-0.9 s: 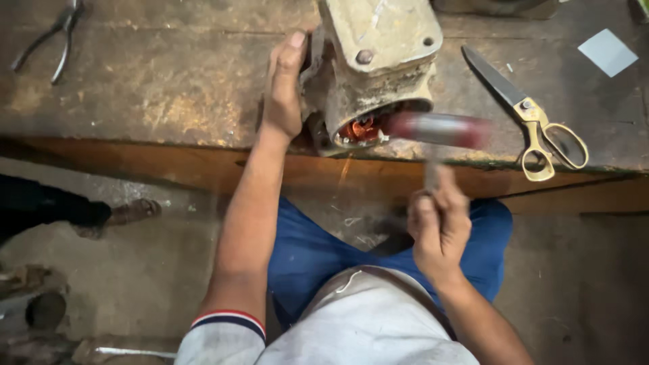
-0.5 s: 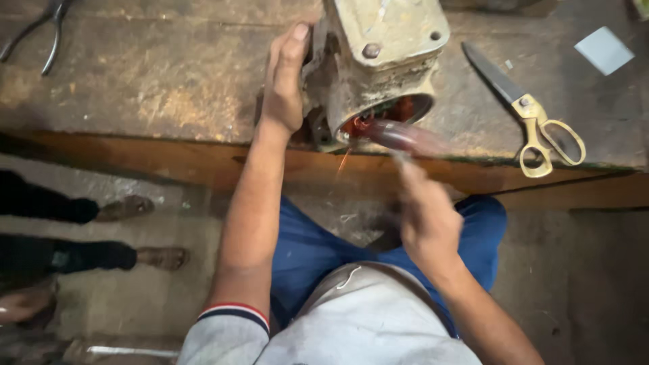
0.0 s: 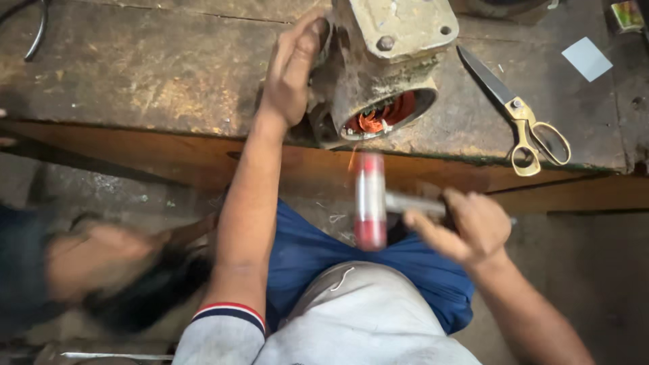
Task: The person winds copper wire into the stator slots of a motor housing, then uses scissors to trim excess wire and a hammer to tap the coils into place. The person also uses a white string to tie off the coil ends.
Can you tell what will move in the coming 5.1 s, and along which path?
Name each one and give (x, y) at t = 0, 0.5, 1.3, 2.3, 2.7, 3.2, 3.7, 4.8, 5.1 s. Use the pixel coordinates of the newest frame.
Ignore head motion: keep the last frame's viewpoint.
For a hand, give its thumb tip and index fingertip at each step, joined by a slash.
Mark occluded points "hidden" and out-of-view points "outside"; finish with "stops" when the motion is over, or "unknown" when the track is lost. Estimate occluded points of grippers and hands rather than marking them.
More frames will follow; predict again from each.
red-tipped mallet with metal handle: (411, 206) (411, 190) (457, 161) (466, 203) (446, 165) (465, 146) (404, 147) (487, 199) (463, 198)
beige metal motor housing: (383, 67) (380, 71) (377, 66) (396, 66) (403, 63) (397, 61) (388, 64) (360, 36) (370, 75)
left hand: (307, 46)/(321, 17) (303, 47)/(319, 14) (352, 126)/(311, 9) (354, 95)/(321, 19) (381, 135)/(353, 65) (376, 131)/(349, 66) (378, 128)/(346, 58) outside (370, 108)/(355, 16)
right hand: (418, 200)/(414, 194) (438, 190)/(405, 188) (455, 196)/(467, 171) (463, 218)/(479, 200) (444, 196)/(445, 166) (444, 188)/(468, 156) (411, 187)/(423, 155) (482, 235)/(504, 206) (462, 226)/(476, 199)

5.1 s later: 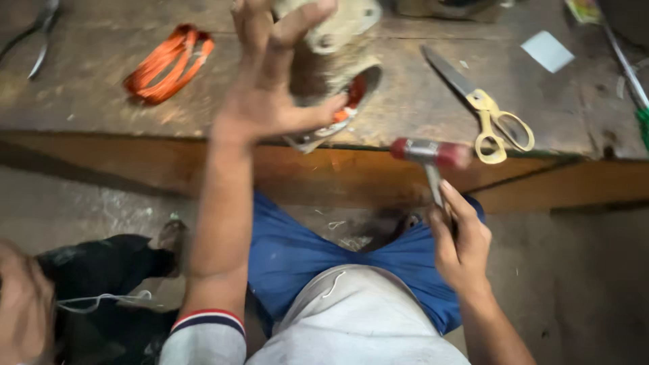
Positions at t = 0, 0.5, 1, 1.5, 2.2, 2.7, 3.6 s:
red-tipped mallet with metal handle: (435, 185) (403, 141) (390, 141) (506, 68) (513, 69) stops
beige metal motor housing: (327, 66) (327, 65) (324, 68) (321, 65) (320, 72) (322, 75) (326, 83)
left hand: (333, 98)/(302, 10) (278, 68)/(264, 27) (271, 71)/(270, 34) (245, 39)/(263, 26) (297, 41)/(311, 33) (298, 52)/(307, 28) (284, 55)/(290, 19)
right hand: (436, 212)/(445, 184) (404, 172)/(409, 142) (413, 167)/(390, 147) (492, 80)/(497, 46) (361, 95)/(377, 48) (339, 132)/(347, 101) (349, 130)/(371, 95)

